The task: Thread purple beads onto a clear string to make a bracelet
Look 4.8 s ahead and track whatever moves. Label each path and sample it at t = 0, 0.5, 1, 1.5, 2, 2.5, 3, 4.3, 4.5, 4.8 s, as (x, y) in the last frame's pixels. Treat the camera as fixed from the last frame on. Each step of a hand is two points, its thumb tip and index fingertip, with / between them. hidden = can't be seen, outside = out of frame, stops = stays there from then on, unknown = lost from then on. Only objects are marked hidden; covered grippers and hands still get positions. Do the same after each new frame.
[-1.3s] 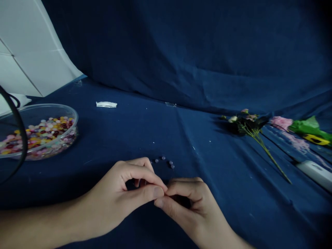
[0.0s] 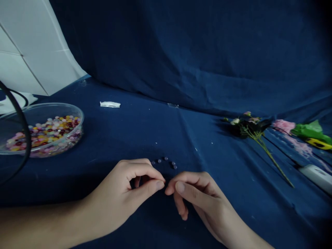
clear string with purple beads: (165, 159) (166, 160) (166, 160) (167, 160) (167, 160) (167, 161) (181, 165) (185, 165) stops
left hand: (162, 179)/(170, 189) (167, 180)/(175, 185) (172, 194)/(177, 207) (171, 189)/(177, 199) (163, 173)/(164, 187) (164, 187)/(167, 198) (167, 183)/(177, 176) (185, 173)/(185, 178) (187, 175)/(188, 181) (192, 179)/(190, 188)
right hand: (176, 182)/(166, 194) (163, 193)/(157, 213) (158, 199)/(160, 215) (157, 196)/(158, 191) (176, 178)/(171, 180) (173, 185)/(167, 192) (188, 181)/(181, 193) (187, 179)/(184, 196) (186, 183)/(183, 201) (180, 186)/(176, 205)

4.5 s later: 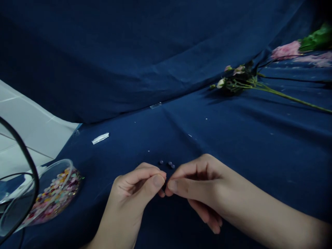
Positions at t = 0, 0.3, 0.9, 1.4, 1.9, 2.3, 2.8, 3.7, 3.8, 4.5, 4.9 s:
left hand: (163, 174)/(166, 180) (167, 176)/(169, 186) (168, 178)/(168, 185) (157, 167)/(166, 173) (167, 180)/(170, 187) (165, 175)/(167, 190) (165, 172)/(168, 187) (168, 177)/(174, 183) (168, 178)/(174, 183) (167, 179)/(170, 191) (166, 177)/(171, 192)
right hand: (167, 182)/(169, 204) (163, 188)/(166, 212) (163, 190)/(164, 198) (169, 185)/(171, 198) (166, 182)/(172, 194) (164, 184)/(170, 193) (162, 192)/(168, 198) (168, 184)/(171, 204) (168, 185)/(171, 206) (170, 185)/(168, 204) (171, 189)/(170, 208)

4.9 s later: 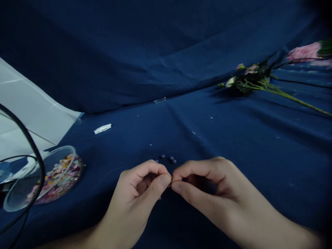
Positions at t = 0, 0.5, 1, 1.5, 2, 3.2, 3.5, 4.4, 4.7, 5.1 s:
left hand: (170, 171)/(174, 185) (158, 164)/(170, 174) (168, 173)/(175, 182) (169, 175)/(173, 180) (171, 177)/(175, 184) (177, 187)/(178, 201) (180, 197)/(178, 215) (181, 199)/(180, 211) (178, 195)/(176, 208) (174, 189)/(174, 201)
right hand: (174, 183)/(172, 200) (173, 173)/(173, 193) (170, 181)/(172, 199) (172, 174)/(172, 194) (173, 180)/(174, 197) (180, 175)/(181, 195) (180, 187)/(172, 207) (187, 195)/(180, 212) (185, 190)/(177, 203) (182, 187)/(179, 203)

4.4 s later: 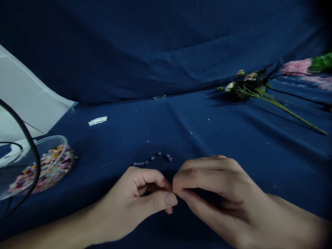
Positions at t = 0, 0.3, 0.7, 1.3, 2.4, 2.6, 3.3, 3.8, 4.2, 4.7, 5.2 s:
left hand: (177, 195)/(175, 207) (175, 191)/(172, 204) (171, 186)/(170, 197) (171, 183)/(170, 196) (173, 190)/(174, 198) (174, 193)/(172, 200) (172, 187)/(172, 198) stops
right hand: (184, 192)/(176, 208) (182, 187)/(173, 200) (179, 184)/(176, 199) (177, 180)/(170, 193) (173, 183)/(169, 190) (174, 183)/(164, 191) (186, 175)/(176, 181) (185, 187)/(169, 194) (182, 183)/(169, 191) (182, 181)/(173, 191) (184, 178)/(176, 190)

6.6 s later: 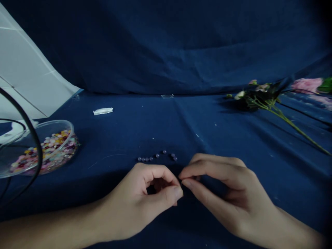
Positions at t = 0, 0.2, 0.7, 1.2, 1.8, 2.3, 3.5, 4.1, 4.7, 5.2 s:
left hand: (184, 192)/(181, 201) (184, 192)/(179, 204) (182, 186)/(180, 200) (181, 182)/(180, 195) (181, 186)/(176, 202) (181, 186)/(179, 203) (180, 185)/(177, 194) (178, 177)/(178, 192) (179, 173)/(177, 189) (179, 174)/(187, 180)
right hand: (187, 179)/(180, 187) (184, 178)/(180, 189) (185, 174)/(183, 187) (187, 174)/(183, 187) (179, 176)/(177, 183) (175, 176)/(178, 180) (180, 174)/(177, 181) (184, 166)/(182, 171) (186, 166)/(182, 169) (179, 170)/(178, 171)

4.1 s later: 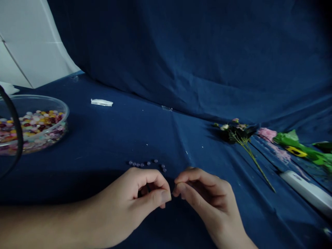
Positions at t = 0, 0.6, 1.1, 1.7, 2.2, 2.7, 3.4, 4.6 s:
left hand: (172, 190)/(167, 205) (173, 187)/(166, 201) (172, 187)/(178, 195) (176, 186)/(181, 199) (169, 182)/(172, 195) (172, 183)/(173, 203) (169, 181)/(171, 190) (170, 188)/(162, 204)
right hand: (179, 180)/(175, 185) (181, 181)/(175, 183) (176, 184)/(173, 185) (174, 179)/(170, 183) (176, 178)/(173, 179) (171, 180)/(169, 181) (175, 179)/(173, 181) (178, 194)/(171, 187)

